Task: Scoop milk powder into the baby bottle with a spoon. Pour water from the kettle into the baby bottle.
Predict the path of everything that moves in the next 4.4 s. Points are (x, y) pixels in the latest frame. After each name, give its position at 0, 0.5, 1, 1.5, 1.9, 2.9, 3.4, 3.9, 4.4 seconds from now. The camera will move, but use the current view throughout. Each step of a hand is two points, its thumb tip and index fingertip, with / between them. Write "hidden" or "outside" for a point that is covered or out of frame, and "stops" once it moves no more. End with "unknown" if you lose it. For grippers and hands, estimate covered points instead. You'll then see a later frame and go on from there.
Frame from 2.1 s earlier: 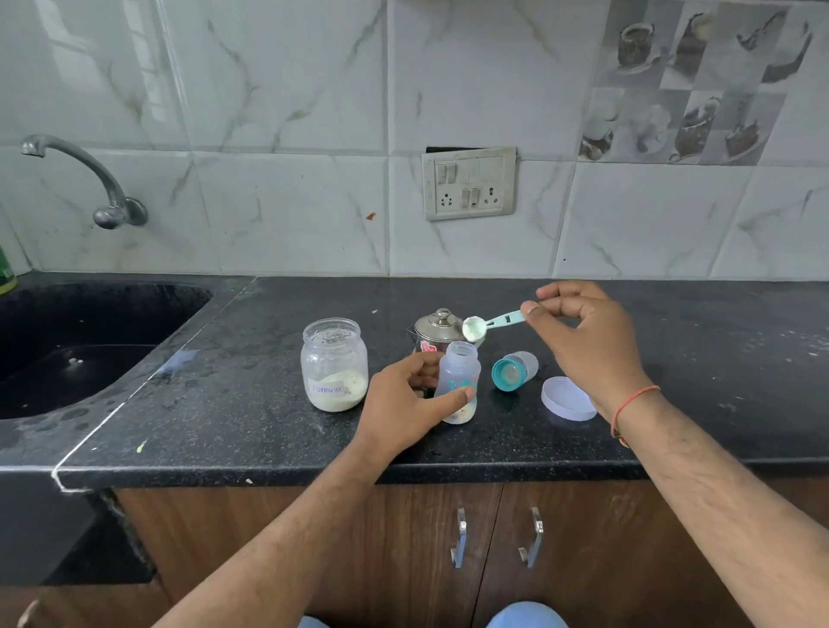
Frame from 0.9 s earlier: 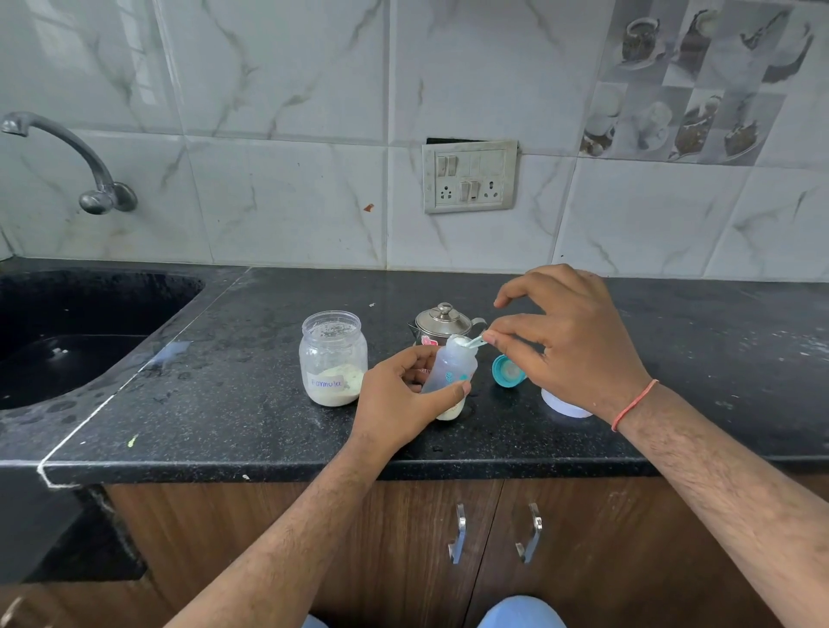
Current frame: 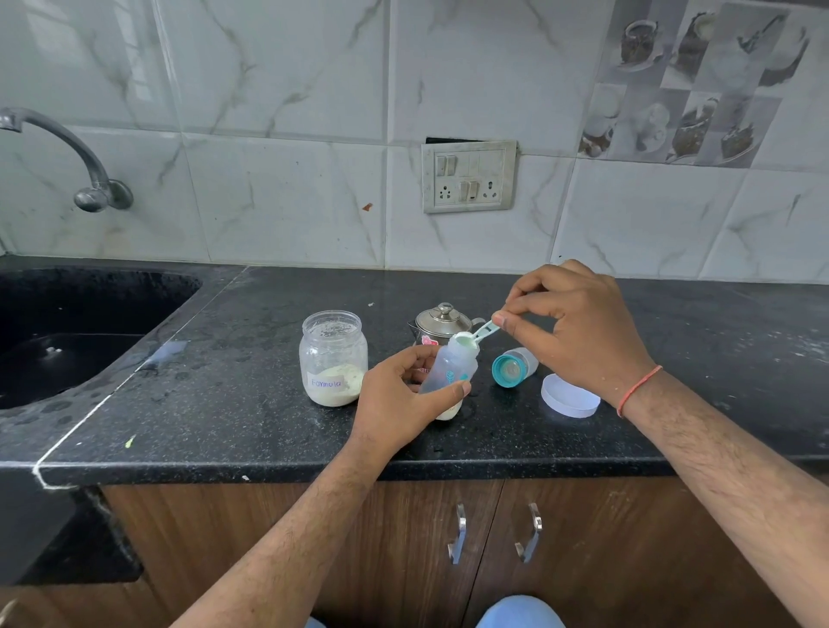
small mint-green measuring spoon: (481, 334) (486, 330) (474, 309) (361, 305) (343, 331) hidden hidden hidden hidden
patterned plastic baby bottle: (449, 377) (451, 378) (450, 381) (450, 381) (450, 381) (450, 381) (449, 378) (429, 384) (429, 385)
small steel kettle with lid: (443, 337) (443, 337) (443, 337) (443, 337) (443, 337) (443, 337) (443, 337) (442, 344) (466, 330)
left hand: (466, 383)/(437, 346) (465, 388)/(439, 349) (407, 367)/(389, 347) (355, 369)/(313, 330) (353, 369)/(312, 331) (410, 363)/(401, 327) (449, 391)/(440, 355) (431, 400)/(425, 367) (434, 403)/(430, 373)
right hand: (501, 312)/(501, 320) (515, 308)/(518, 316) (511, 289)/(511, 300) (384, 279)/(391, 294) (335, 314)/(352, 321) (512, 308)/(504, 305) (472, 318)/(471, 329) (468, 325)/(470, 344) (494, 295)/(505, 314)

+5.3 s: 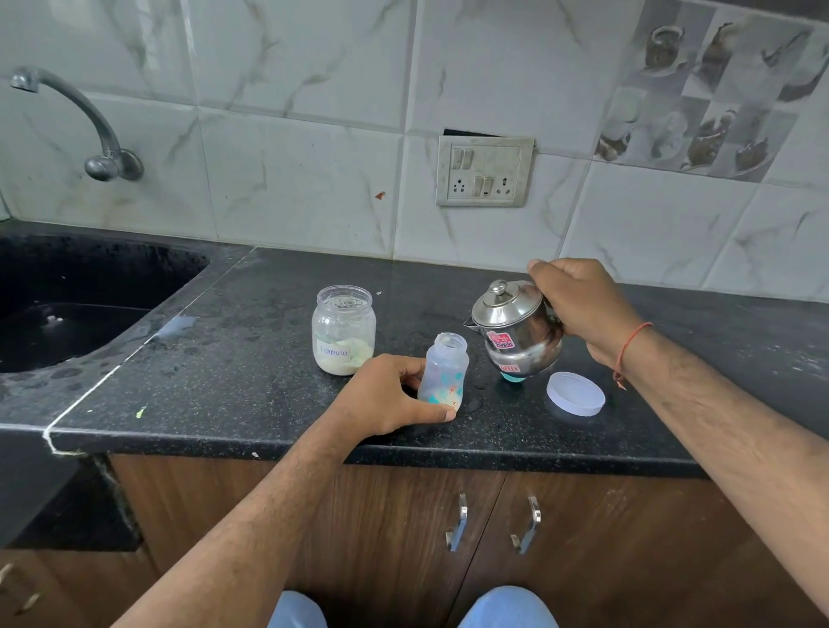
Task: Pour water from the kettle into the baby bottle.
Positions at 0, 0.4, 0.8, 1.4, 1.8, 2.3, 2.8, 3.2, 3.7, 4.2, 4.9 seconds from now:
right hand: (530, 263)/(552, 295) (524, 263)/(547, 295) (519, 262)/(550, 290) (519, 261)/(549, 288) (519, 262)/(545, 289) (520, 259)/(537, 289) (518, 258)/(534, 289) (518, 256)/(538, 285) stops

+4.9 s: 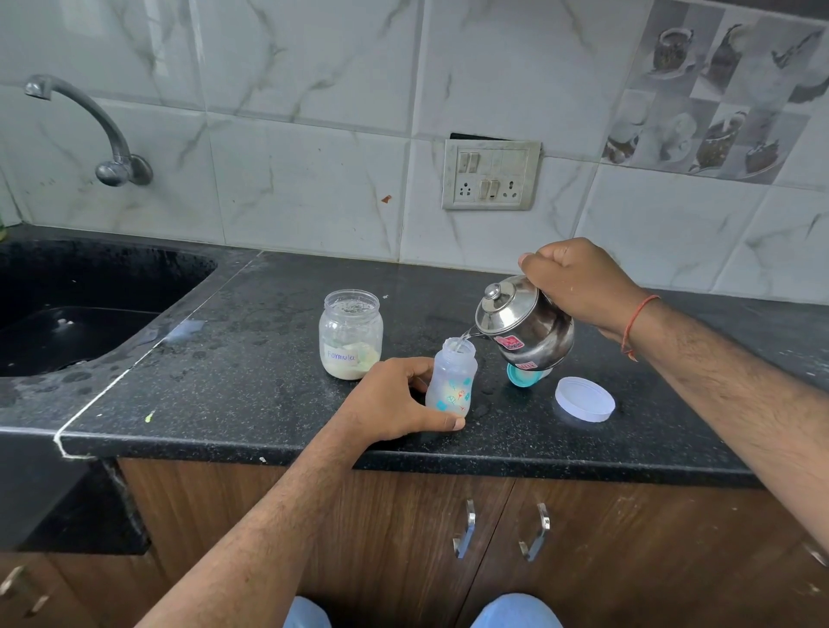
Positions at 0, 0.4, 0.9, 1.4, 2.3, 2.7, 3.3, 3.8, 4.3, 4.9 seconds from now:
right hand: (525, 259)/(553, 290) (527, 257)/(557, 289) (528, 254)/(556, 288) (528, 252)/(558, 279) (529, 250)/(562, 274) (525, 252)/(559, 277) (523, 253)/(554, 281) stops

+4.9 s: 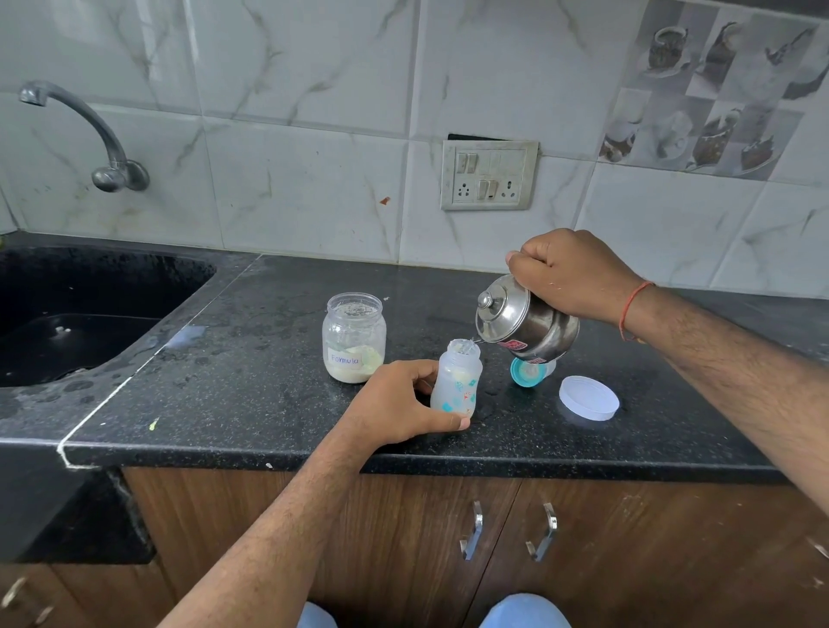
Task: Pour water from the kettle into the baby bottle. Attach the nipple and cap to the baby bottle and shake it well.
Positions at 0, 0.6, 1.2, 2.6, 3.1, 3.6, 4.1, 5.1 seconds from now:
small steel kettle with lid: (527, 320) (527, 323) (525, 324) (460, 332) stops
bottle nipple with teal screw ring: (526, 372) (526, 372) (526, 372) (526, 372) (526, 372) (537, 374) (518, 378) (471, 335)
right hand: (516, 257)/(554, 279) (518, 262)/(553, 286) (514, 263)/(549, 287) (495, 316)/(482, 340) (561, 383)/(523, 349) (549, 389)/(512, 358) (535, 385)/(500, 349) (473, 358)/(462, 318)

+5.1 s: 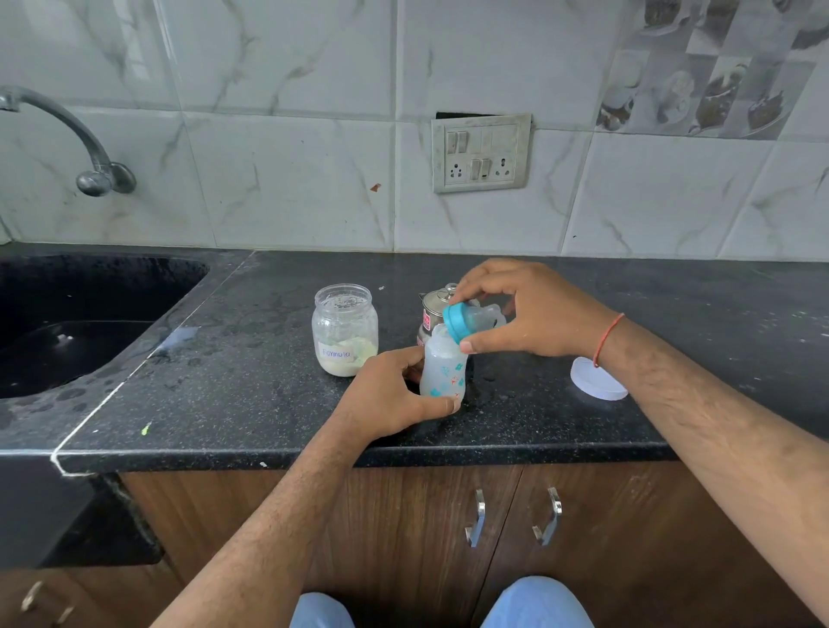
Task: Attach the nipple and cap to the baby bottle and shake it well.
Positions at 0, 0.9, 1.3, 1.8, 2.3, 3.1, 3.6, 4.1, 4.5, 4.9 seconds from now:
left hand: (452, 405)/(444, 365) (455, 402)/(445, 369) (455, 401)/(444, 369) (455, 401)/(444, 370) (453, 401)/(445, 369) (452, 402)/(444, 371) (454, 401)/(445, 368) (451, 402)/(444, 371) (460, 403)/(452, 373) (461, 407)/(452, 392)
right hand: (465, 345)/(452, 304) (453, 350)/(458, 314) (449, 347)/(456, 310) (455, 342)/(451, 308) (453, 344)/(452, 310) (446, 344)/(458, 312) (439, 358)/(463, 297) (454, 344)/(459, 306) (447, 347)/(444, 325) (445, 344)/(439, 332)

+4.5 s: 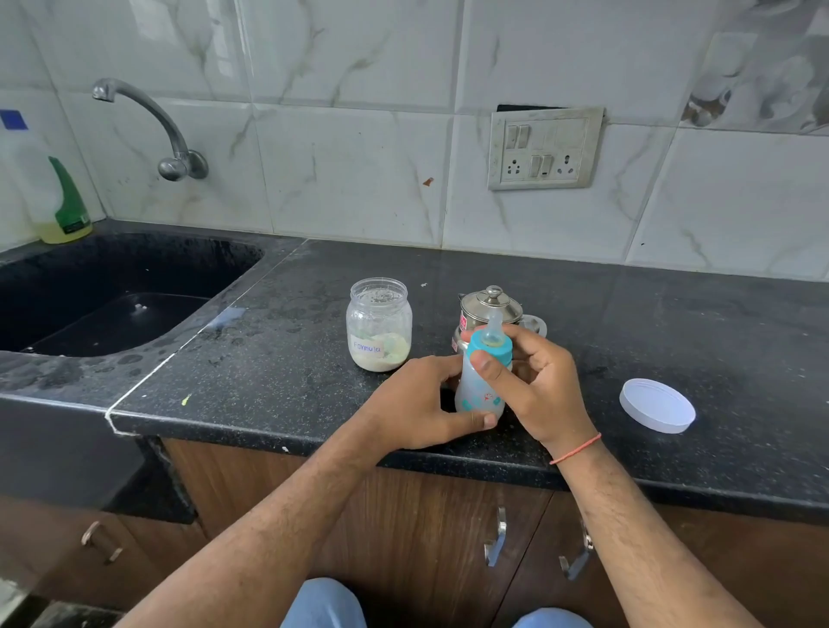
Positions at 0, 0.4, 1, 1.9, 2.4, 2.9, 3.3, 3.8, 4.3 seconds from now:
clear plastic bottle cap: (531, 328) (531, 328) (531, 328) (531, 328) (531, 328) (531, 328) (531, 328) (533, 333) (579, 274)
left hand: (489, 415)/(484, 381) (490, 418)/(481, 401) (488, 419)/(485, 399) (485, 414)/(482, 397) (487, 417)/(484, 396) (488, 416)/(485, 393) (488, 418)/(486, 385) stops
right hand: (478, 353)/(479, 330) (477, 350)/(473, 337) (484, 352)/(472, 330) (481, 350)/(471, 330) (478, 346)/(472, 333) (475, 345)/(474, 334) (577, 302)/(569, 286) (526, 353)/(522, 326) (575, 315)/(581, 260)

